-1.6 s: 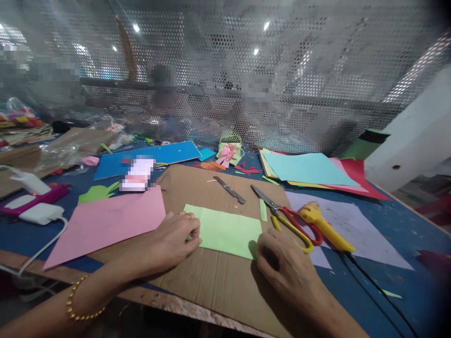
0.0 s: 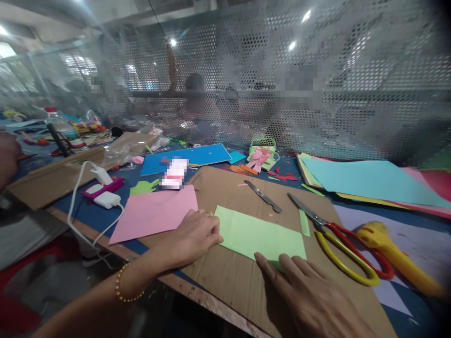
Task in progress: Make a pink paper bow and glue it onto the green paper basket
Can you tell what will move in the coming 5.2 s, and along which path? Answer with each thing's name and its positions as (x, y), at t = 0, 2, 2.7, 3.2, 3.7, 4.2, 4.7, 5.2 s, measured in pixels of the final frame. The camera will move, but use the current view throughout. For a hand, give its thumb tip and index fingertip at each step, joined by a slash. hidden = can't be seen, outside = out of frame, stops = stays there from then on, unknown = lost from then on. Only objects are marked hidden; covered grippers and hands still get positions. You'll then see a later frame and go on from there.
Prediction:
left hand: (220, 237)/(213, 241) (252, 297)/(246, 252) (228, 262)/(214, 240) (273, 288)/(248, 255) (283, 316)/(255, 260) (234, 267)/(226, 248) (237, 262)/(230, 249) (249, 269)/(249, 257)
right hand: (277, 285)/(257, 258) (295, 313)/(272, 269) (256, 292)/(252, 260) (258, 290)/(252, 260) (261, 289)/(254, 259) (259, 289)/(253, 260) (254, 286)/(246, 268) (265, 282)/(255, 277)

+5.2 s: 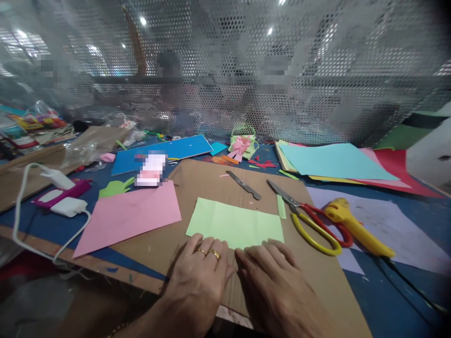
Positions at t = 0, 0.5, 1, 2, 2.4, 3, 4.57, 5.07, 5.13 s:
left hand: (231, 258)/(230, 245) (230, 259)/(230, 246) (230, 261)/(231, 249) (221, 257)/(223, 255) (227, 241)/(210, 249) (219, 246)/(204, 246) (223, 266)/(223, 255) (241, 300)/(240, 254) (246, 307)/(240, 252)
right hand: (246, 267)/(237, 264) (288, 282)/(269, 273) (271, 284)/(259, 259) (249, 273)/(241, 259) (247, 276)/(241, 260) (248, 274)/(240, 258) (248, 274)/(239, 257) (288, 280)/(281, 269) (290, 281)/(283, 264)

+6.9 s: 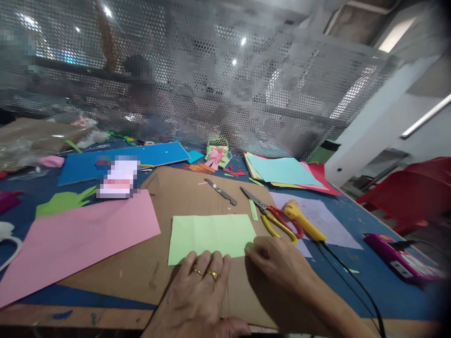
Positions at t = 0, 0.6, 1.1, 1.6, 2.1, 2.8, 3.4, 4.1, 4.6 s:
left hand: (252, 331)/(230, 258) (254, 328)/(230, 260) (251, 323)/(231, 260) (252, 320)/(233, 260) (252, 320)/(232, 260) (250, 320)/(232, 260) (255, 328)/(231, 260) (191, 300)/(180, 259) outside/(222, 260)
right hand: (252, 247)/(264, 264) (256, 260)/(242, 259) (256, 273)/(248, 274) (256, 248)/(261, 255) (246, 251)/(259, 261) (257, 254)/(266, 260) (238, 282)/(230, 265) (238, 282)/(231, 268) (255, 282)/(252, 268)

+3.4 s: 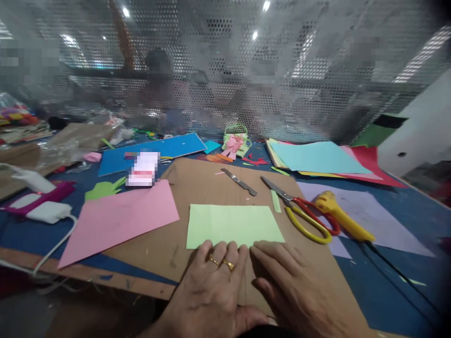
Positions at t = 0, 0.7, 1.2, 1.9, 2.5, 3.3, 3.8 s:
light green folded paper sheet: (233, 226) (235, 227) (235, 227) (240, 232) (238, 232) (233, 229) (233, 229)
left hand: (275, 324)/(249, 252) (208, 284)/(198, 245) (252, 336)/(240, 251) (294, 337)/(265, 257) outside/(269, 258) outside/(267, 260) (295, 336)/(274, 258)
right hand: (257, 275)/(248, 257) (257, 274)/(250, 260) (277, 278)/(273, 262) (289, 276)/(278, 267) (290, 261)/(283, 267) (271, 236)/(273, 244) (270, 237)/(272, 243)

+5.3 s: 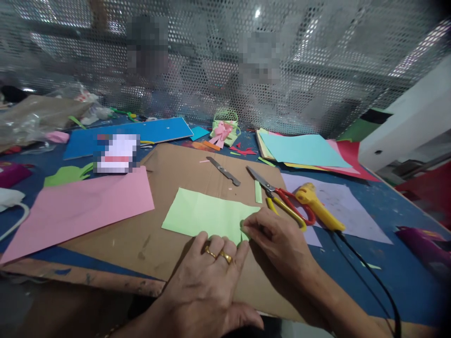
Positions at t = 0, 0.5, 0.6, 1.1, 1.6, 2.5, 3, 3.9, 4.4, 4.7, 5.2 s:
left hand: (274, 326)/(247, 244) (275, 327)/(247, 246) (276, 328)/(246, 246) (275, 328)/(246, 243) (270, 325)/(243, 243) (263, 320)/(239, 248) (256, 312)/(238, 248) (264, 320)/(243, 246) (258, 319)/(242, 246) (258, 314)/(242, 246) (261, 319)/(244, 244)

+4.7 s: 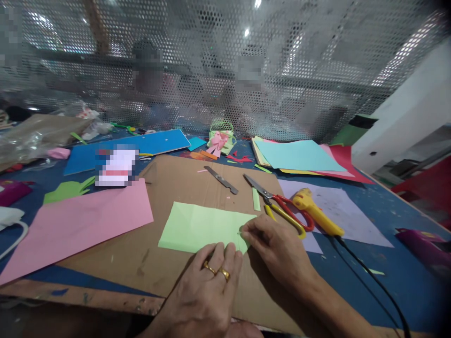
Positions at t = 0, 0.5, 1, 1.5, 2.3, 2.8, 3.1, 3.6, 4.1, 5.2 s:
left hand: (261, 330)/(241, 256) (264, 335)/(244, 254) (265, 334)/(242, 256) outside/(245, 255) outside/(246, 255) outside/(247, 255) outside/(249, 254) (250, 318)/(241, 267) outside/(247, 255) (267, 329)/(249, 256)
right hand: (246, 230)/(246, 237) (246, 231)/(247, 237) (246, 232)/(246, 234) (276, 238)/(265, 235) (265, 248)/(257, 242) (257, 265)/(242, 256) (257, 271)/(241, 257) (253, 271)/(239, 261) (273, 263)/(251, 250) (279, 251)/(265, 253)

